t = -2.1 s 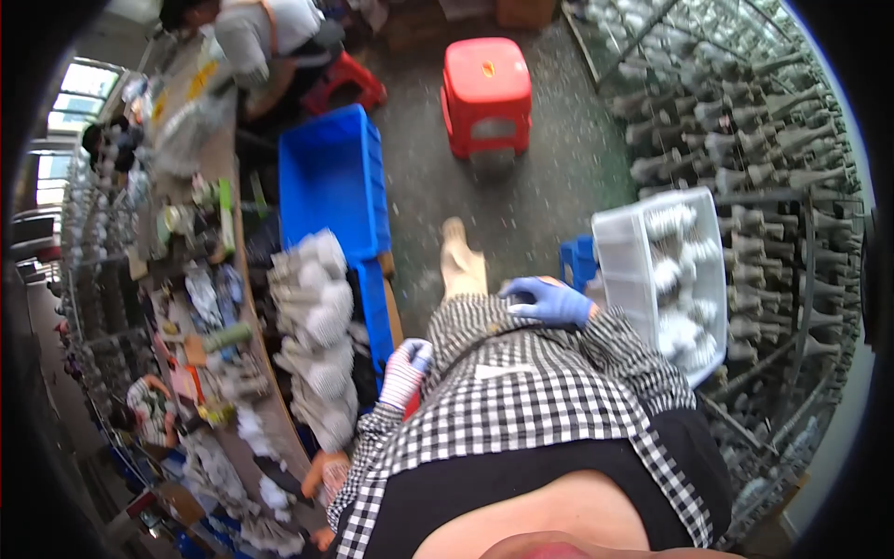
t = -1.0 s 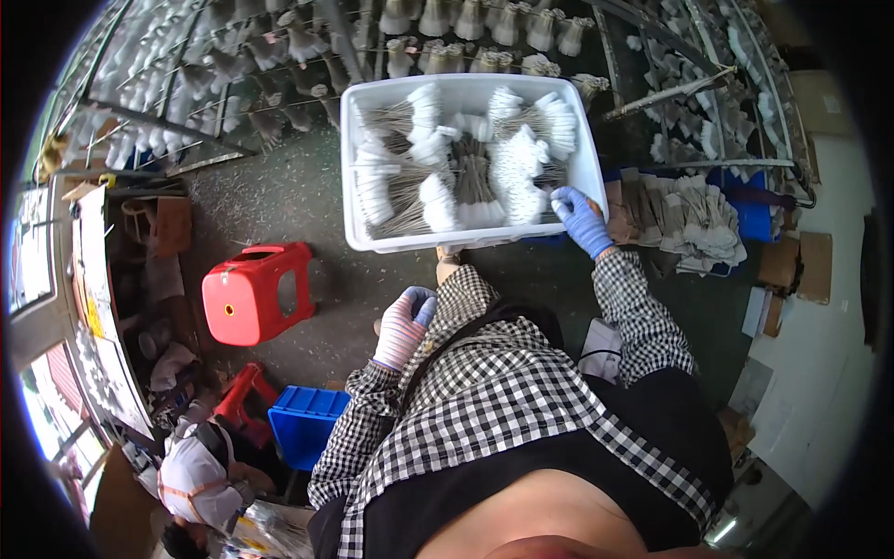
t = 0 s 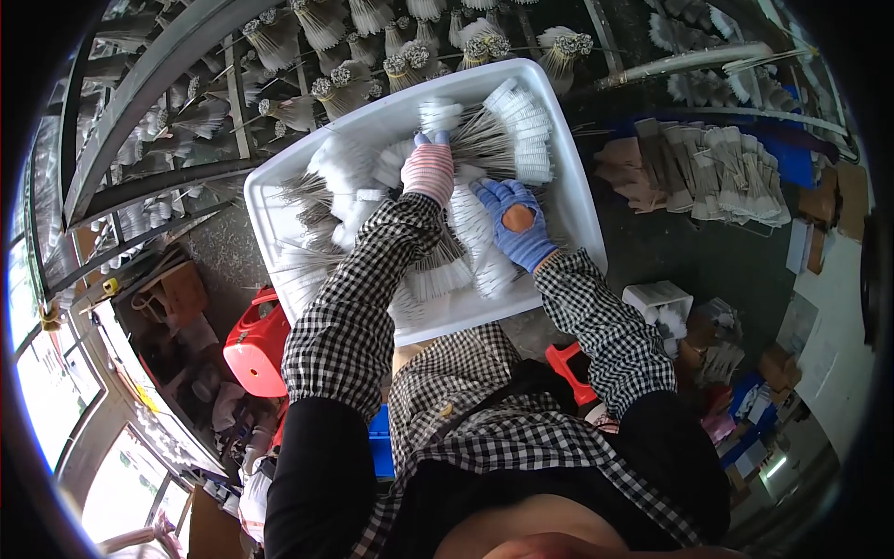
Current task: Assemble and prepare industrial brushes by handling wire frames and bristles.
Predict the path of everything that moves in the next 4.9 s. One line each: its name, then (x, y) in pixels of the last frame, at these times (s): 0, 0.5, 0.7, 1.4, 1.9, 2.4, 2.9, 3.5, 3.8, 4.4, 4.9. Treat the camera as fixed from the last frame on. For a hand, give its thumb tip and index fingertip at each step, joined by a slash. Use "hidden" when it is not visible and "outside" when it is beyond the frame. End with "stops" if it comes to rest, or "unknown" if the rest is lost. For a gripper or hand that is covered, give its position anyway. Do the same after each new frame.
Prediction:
bundle of white-bristled wire brushes: (500, 133) (494, 122) (495, 126) (495, 137) (457, 187) (283, 359) (357, 381) (368, 390) (375, 389) (370, 377) (379, 400)
bundle of white-bristled wire brushes: (307, 273) (307, 273) (307, 273) (307, 273) (307, 273) (307, 273) (307, 273) (337, 302) (330, 302) (315, 290) (305, 373)
left hand: (433, 162)/(433, 137) (445, 145)/(430, 128) (452, 145)/(434, 125) (432, 191)/(418, 155) (427, 270)/(431, 240) (298, 379)/(294, 364) (352, 404)/(349, 393) (356, 416)/(355, 408) (361, 418)/(360, 408) (351, 410)/(355, 397) (355, 417)/(342, 384)
right hand: (494, 209)/(474, 185) (510, 207)/(499, 182) (485, 206)/(492, 180) (480, 153)/(465, 151) (417, 272)/(417, 252) (345, 307)/(338, 281) (357, 312)/(344, 279) (348, 333)/(355, 292) (332, 337)/(343, 304) (307, 316)/(317, 297) (296, 430)/(300, 369)

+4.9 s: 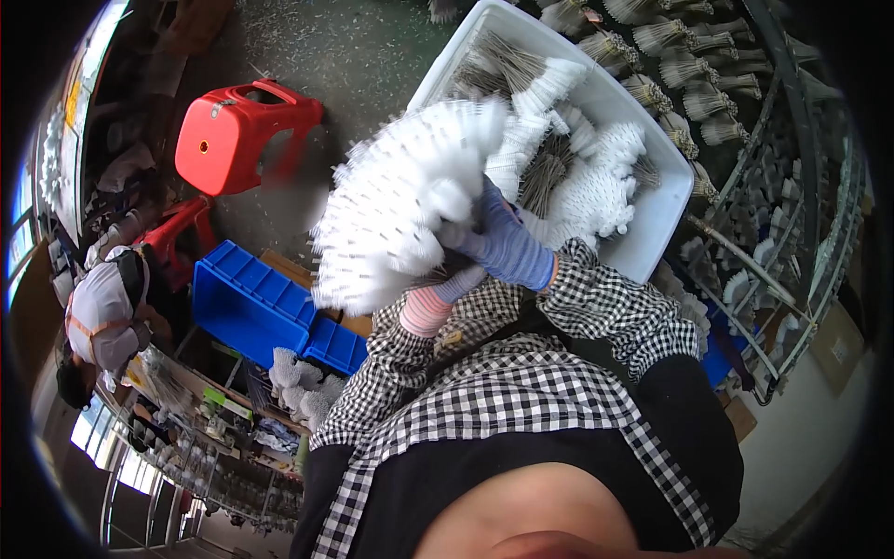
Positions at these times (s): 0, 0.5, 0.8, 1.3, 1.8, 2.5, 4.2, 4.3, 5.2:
bundle of white-bristled wire brushes: (374, 266) (307, 305) (301, 326) (308, 316) (311, 336) (297, 352) (224, 450) (224, 450) (74, 356)
bundle of white-bristled wire brushes: (433, 175) (318, 260) (302, 285) (320, 275) (326, 297) (287, 316) (196, 464) (195, 460) (48, 346)
bundle of white-bristled wire brushes: (477, 197) (477, 197) (461, 207) (482, 164) (474, 153) (482, 169) (376, 395) (272, 401) (31, 240)
left hand: (470, 268)/(460, 222) (359, 352)/(391, 306) (352, 367)/(382, 322) (366, 364)/(394, 324) (372, 382)/(400, 334) (355, 394)/(376, 341) (245, 484)/(247, 455) (240, 481)/(243, 452) (62, 356)/(60, 336)
right hand: (441, 231)/(451, 166) (435, 194)/(446, 144) (438, 211)/(440, 163) (449, 150)/(472, 105) (442, 133)/(470, 78) (450, 156)/(475, 95) (357, 532)/(286, 412) (235, 427)/(227, 344) unknown

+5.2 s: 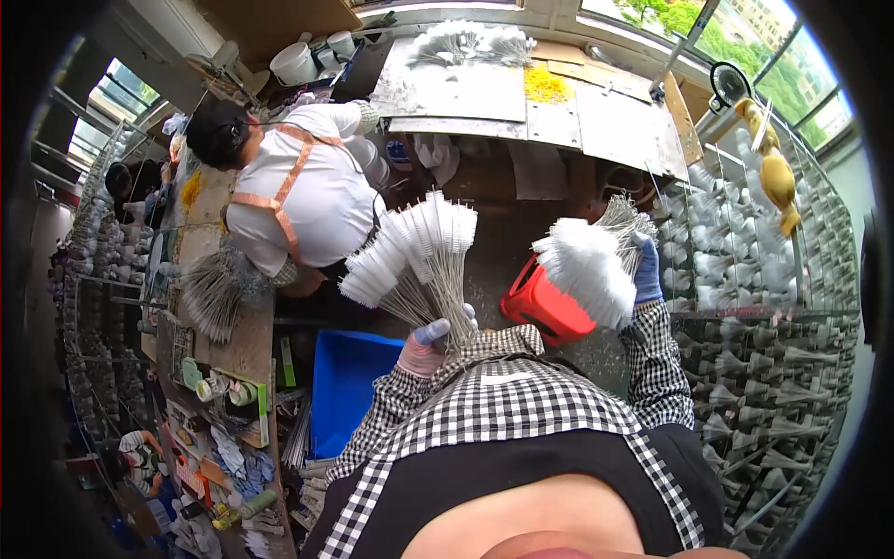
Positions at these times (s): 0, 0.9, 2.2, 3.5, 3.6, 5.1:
bundle of white-bristled wire brushes: (394, 286) (422, 76) (446, 81) (446, 81) (446, 81) (435, 73)
bundle of white-bristled wire brushes: (437, 252) (432, 45) (448, 53) stops
bundle of white-bristled wire brushes: (598, 260) (482, 33) (507, 42) stops
left hand: (447, 325)/(468, 310) (440, 62)/(443, 65) (504, 101)/(504, 104) (528, 108)/(522, 109) (530, 113)/(523, 112) (457, 77)/(456, 67)
right hand: (638, 235)/(611, 228) (502, 33)/(492, 38) (542, 100)/(539, 104) (535, 180)/(530, 178) (528, 172)/(523, 171) (602, 168)/(602, 167)

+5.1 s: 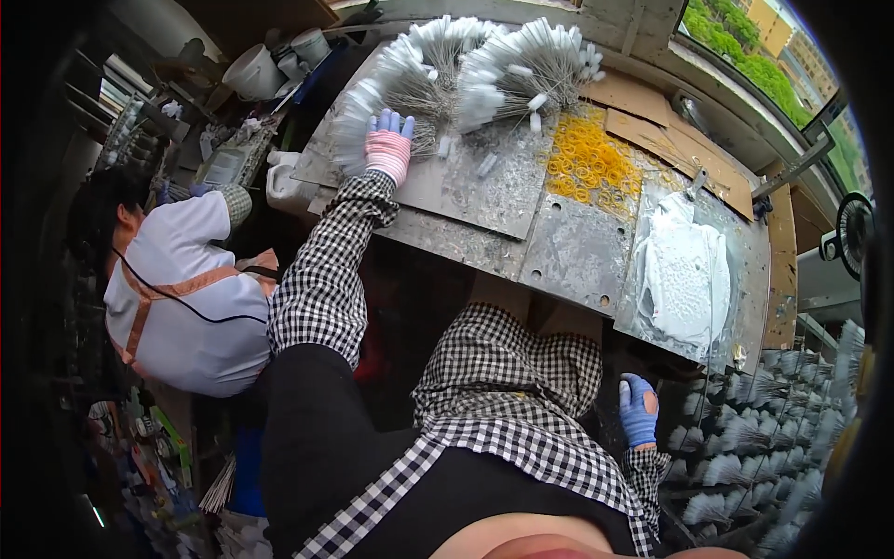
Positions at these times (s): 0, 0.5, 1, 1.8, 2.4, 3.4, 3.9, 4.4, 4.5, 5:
bundle of white-bristled wire brushes: (380, 129) (373, 150) (387, 149) (392, 160) (388, 186) (564, 238) (581, 188) (568, 249) (564, 270) (555, 275)
left hand: (410, 143)/(414, 121) (389, 164)/(390, 151) (414, 166)/(420, 154) (413, 169)/(412, 166) (393, 190)/(377, 164) (596, 220)/(608, 186) (601, 148)/(601, 147) (549, 282)/(578, 242) (556, 281)/(582, 235) (547, 287)/(562, 239)
right hand: (626, 386)/(627, 380) (525, 289)/(524, 277) (407, 142)/(405, 140) (418, 145)/(409, 130) (415, 122)/(406, 111) (536, 175)/(546, 151) (569, 247)/(611, 160) (546, 276)/(569, 239) (551, 281)/(574, 243) (549, 287)/(576, 248)

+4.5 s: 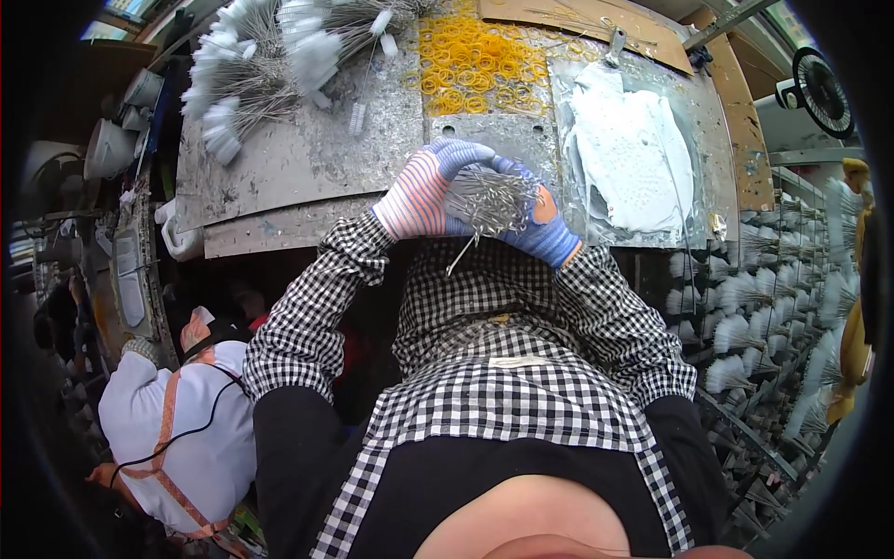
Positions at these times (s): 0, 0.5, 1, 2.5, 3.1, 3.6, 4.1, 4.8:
bundle of white-bristled wire brushes: (487, 200) (480, 206) (473, 214) (444, 327) (434, 253) (634, 199) (494, 230) (489, 254)
left hand: (484, 223)/(493, 155) (475, 230)/(469, 165) (478, 262)/(478, 255) (355, 373)/(367, 361) (431, 291)/(431, 290) (353, 262)/(349, 261) (517, 293)/(518, 268) (505, 304)/(507, 262)
right hand: (477, 222)/(486, 164) (478, 226)/(492, 168) (477, 264)/(473, 237) (488, 378)/(489, 363) (452, 302)/(443, 285) (593, 241)/(592, 226) (485, 281)/(490, 246) (497, 301)/(485, 285)

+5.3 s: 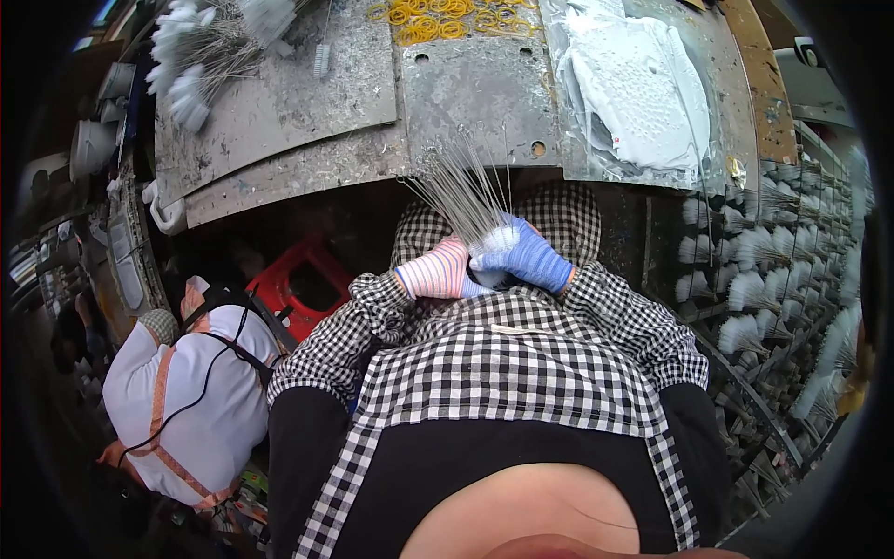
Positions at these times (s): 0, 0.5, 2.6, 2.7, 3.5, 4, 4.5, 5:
bundle of white-bristled wire brushes: (478, 221) (480, 237) (524, 98) (499, 43) (474, 110) (463, 116) (474, 97) (464, 121)
left hand: (495, 297)/(508, 252) (474, 251)/(500, 155) (554, 45)/outside outside outside (507, 10)/outside outside (527, 20)/(545, 10)
right hand: (474, 267)/(470, 229) (490, 290)/(470, 261) unknown

